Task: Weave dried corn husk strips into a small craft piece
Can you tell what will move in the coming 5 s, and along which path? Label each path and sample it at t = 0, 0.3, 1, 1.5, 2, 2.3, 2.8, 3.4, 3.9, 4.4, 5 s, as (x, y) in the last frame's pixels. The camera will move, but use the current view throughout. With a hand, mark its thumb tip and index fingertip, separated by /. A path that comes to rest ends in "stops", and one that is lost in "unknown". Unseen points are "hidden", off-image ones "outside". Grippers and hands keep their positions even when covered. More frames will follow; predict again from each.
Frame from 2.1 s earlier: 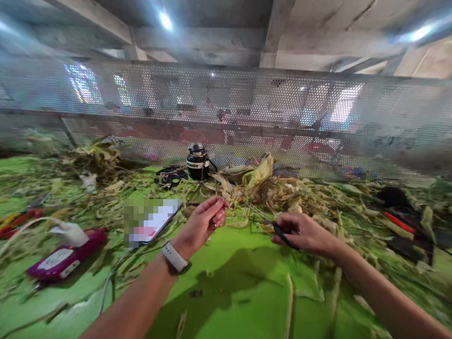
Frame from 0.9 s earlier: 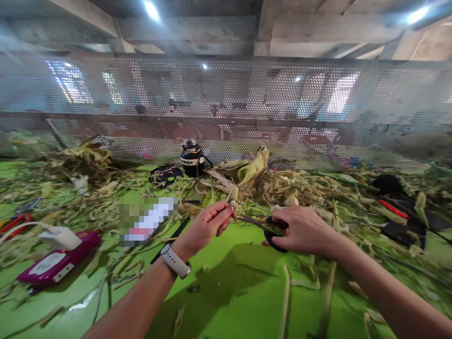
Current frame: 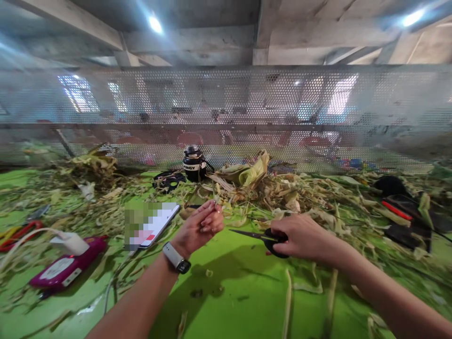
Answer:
black scissors: (261, 237) (255, 235) (250, 239) stops
small woven corn husk piece: (217, 204) (220, 205) (248, 227) (244, 223) (228, 206) (228, 205) (199, 185) (196, 184) (217, 195) (241, 216) (249, 226)
thin corn husk strip: hidden hidden hidden hidden (266, 227) (265, 225) (270, 222) (273, 224) (277, 211) (254, 225) (255, 228)
left hand: (216, 206)/(217, 211) (220, 209)/(221, 214) (247, 232)/(244, 237) (243, 226)/(242, 229) (229, 210)/(231, 213) (229, 210)/(231, 213) (200, 191)/(202, 191) (194, 191)/(198, 190) (218, 202)/(218, 204) (243, 220)/(243, 224) (250, 230)/(248, 236)
right hand: (270, 247)/(278, 243) (263, 242)/(263, 237) (253, 228)/(260, 240) (253, 226)/(256, 236) (268, 235)/(277, 239) (266, 226)/(276, 235) (278, 222)/(280, 226) (283, 237)/(285, 238) (282, 207)/(285, 213) (259, 230)/(259, 229) (257, 230)/(258, 229)

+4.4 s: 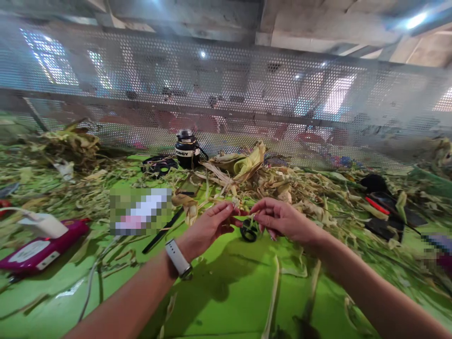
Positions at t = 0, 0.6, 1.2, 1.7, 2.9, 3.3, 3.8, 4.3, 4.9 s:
small woven corn husk piece: (236, 204) (243, 214) (232, 205) (242, 218) (247, 228) (247, 226) (242, 221) (281, 283) (226, 206)
thin corn husk strip: (248, 213) (249, 216) (253, 210) (249, 227) (249, 234) (261, 218) (273, 209) (274, 214) (239, 212)
left hand: (238, 208)/(237, 212) (244, 218)/(242, 224) (233, 207)/(232, 213) (241, 217)/(241, 222) (251, 228)/(245, 237) (249, 227)/(244, 238) (244, 222)/(240, 235) (275, 284)/(271, 307) (229, 205)/(227, 214)
right hand: (253, 218)/(253, 217) (251, 219)/(252, 218) (262, 208)/(263, 215) (253, 229)/(256, 236) (251, 237)/(253, 241) (268, 222)/(269, 226) (290, 208)/(292, 212) (275, 199)/(277, 203) (257, 228)/(258, 236)

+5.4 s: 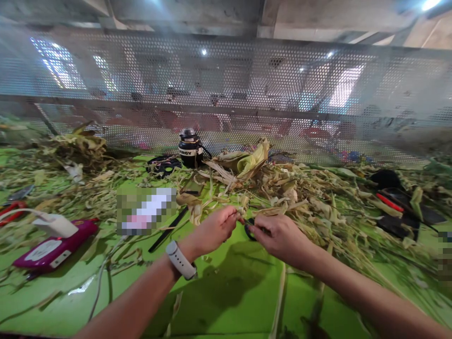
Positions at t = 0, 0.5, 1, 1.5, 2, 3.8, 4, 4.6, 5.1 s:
small woven corn husk piece: (241, 216) (248, 220) (249, 219) (269, 251) (229, 200) (263, 234) (256, 218) (198, 179) (230, 196)
left hand: (243, 215)/(238, 227) (247, 222)/(244, 230) (248, 220)/(242, 228) (260, 246)/(258, 258) (230, 203)/(228, 210) (257, 241)/(258, 248) (248, 223)/(251, 231) (198, 179)/(197, 184) (231, 200)/(230, 206)
right hand: (253, 228)/(262, 238) (259, 237)/(271, 247) (259, 243)/(270, 253) (258, 220)/(266, 229) (244, 236)/(255, 249) (270, 207)/(270, 213) (256, 212)/(258, 221) (286, 193)/(287, 202) (249, 211)/(247, 191)

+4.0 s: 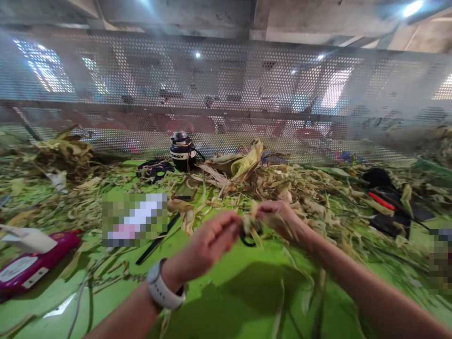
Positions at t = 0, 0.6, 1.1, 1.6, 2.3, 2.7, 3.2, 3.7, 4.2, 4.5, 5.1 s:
small woven corn husk piece: (249, 224) (188, 185) (222, 202) (226, 209) (237, 215) (242, 222) (243, 220) (253, 225) (253, 232) (249, 229) (256, 237)
left hand: (240, 231)/(244, 238) (188, 185)/(187, 190) (223, 205)/(223, 212) (224, 211)/(228, 214) (233, 215)/(235, 216) (238, 224)/(242, 227) (241, 226)/(242, 219) (250, 233)/(256, 224) (253, 236)/(249, 240) (245, 228)/(244, 226) (250, 248)/(258, 248)
right hand: (249, 217)/(253, 226) (280, 197)/(282, 205) (242, 217)/(240, 196) (238, 236)/(236, 245) (237, 234)/(247, 230) (241, 233)/(239, 214) (248, 220)/(254, 231) (252, 210)/(259, 227) (249, 212)/(252, 216) (253, 228)/(258, 232) (250, 222)/(256, 229)

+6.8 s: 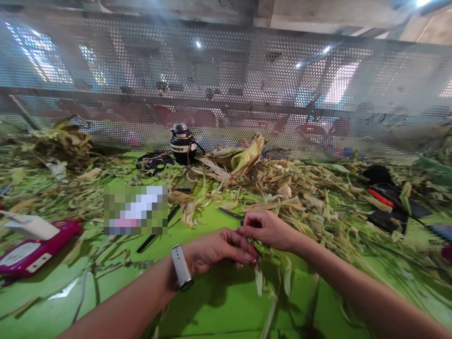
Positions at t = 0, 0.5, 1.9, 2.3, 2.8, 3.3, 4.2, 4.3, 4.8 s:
small woven corn husk piece: (257, 252) (251, 245) (242, 227) (243, 226) (242, 227) (244, 228) (246, 230) (247, 229) (248, 223)
left hand: (257, 263)/(257, 260) (250, 263)/(253, 256) (237, 226)/(242, 228) (237, 231)/(243, 232) (233, 234)/(236, 235) (232, 230)/(239, 228) (243, 245)/(239, 249) (242, 251)/(238, 254) (245, 227)/(238, 231)
right hand: (236, 230)/(248, 235) (238, 228)/(250, 240) (242, 217)/(249, 227) (244, 216)/(251, 228) (249, 218)/(254, 228) (246, 219)/(253, 228) (249, 218)/(254, 226) (252, 214)/(257, 223) (255, 201)/(257, 215)

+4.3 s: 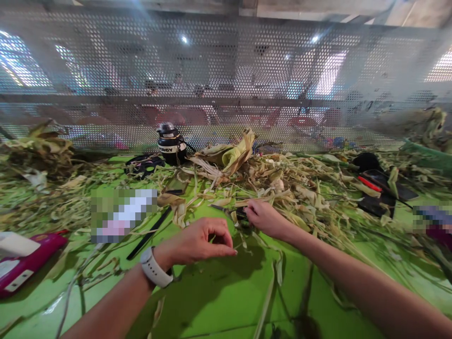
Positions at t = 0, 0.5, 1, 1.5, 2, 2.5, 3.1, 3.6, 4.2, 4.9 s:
left hand: (235, 249)/(231, 252) (236, 224)/(229, 229) (236, 226)/(229, 231) (239, 227)/(237, 231) (240, 229)/(239, 233) (238, 226)/(233, 238) (235, 226)/(239, 238) (233, 218)/(233, 221) (227, 211)/(234, 214) (234, 222)/(233, 221)
right hand: (245, 210)/(250, 218) (245, 197)/(249, 210) (241, 212)/(250, 218) (243, 196)/(249, 206) (237, 206)/(243, 216) (231, 216)/(239, 224) (234, 227)/(241, 233) (238, 228)/(242, 230) (242, 222)/(243, 231) (238, 235)/(241, 233)

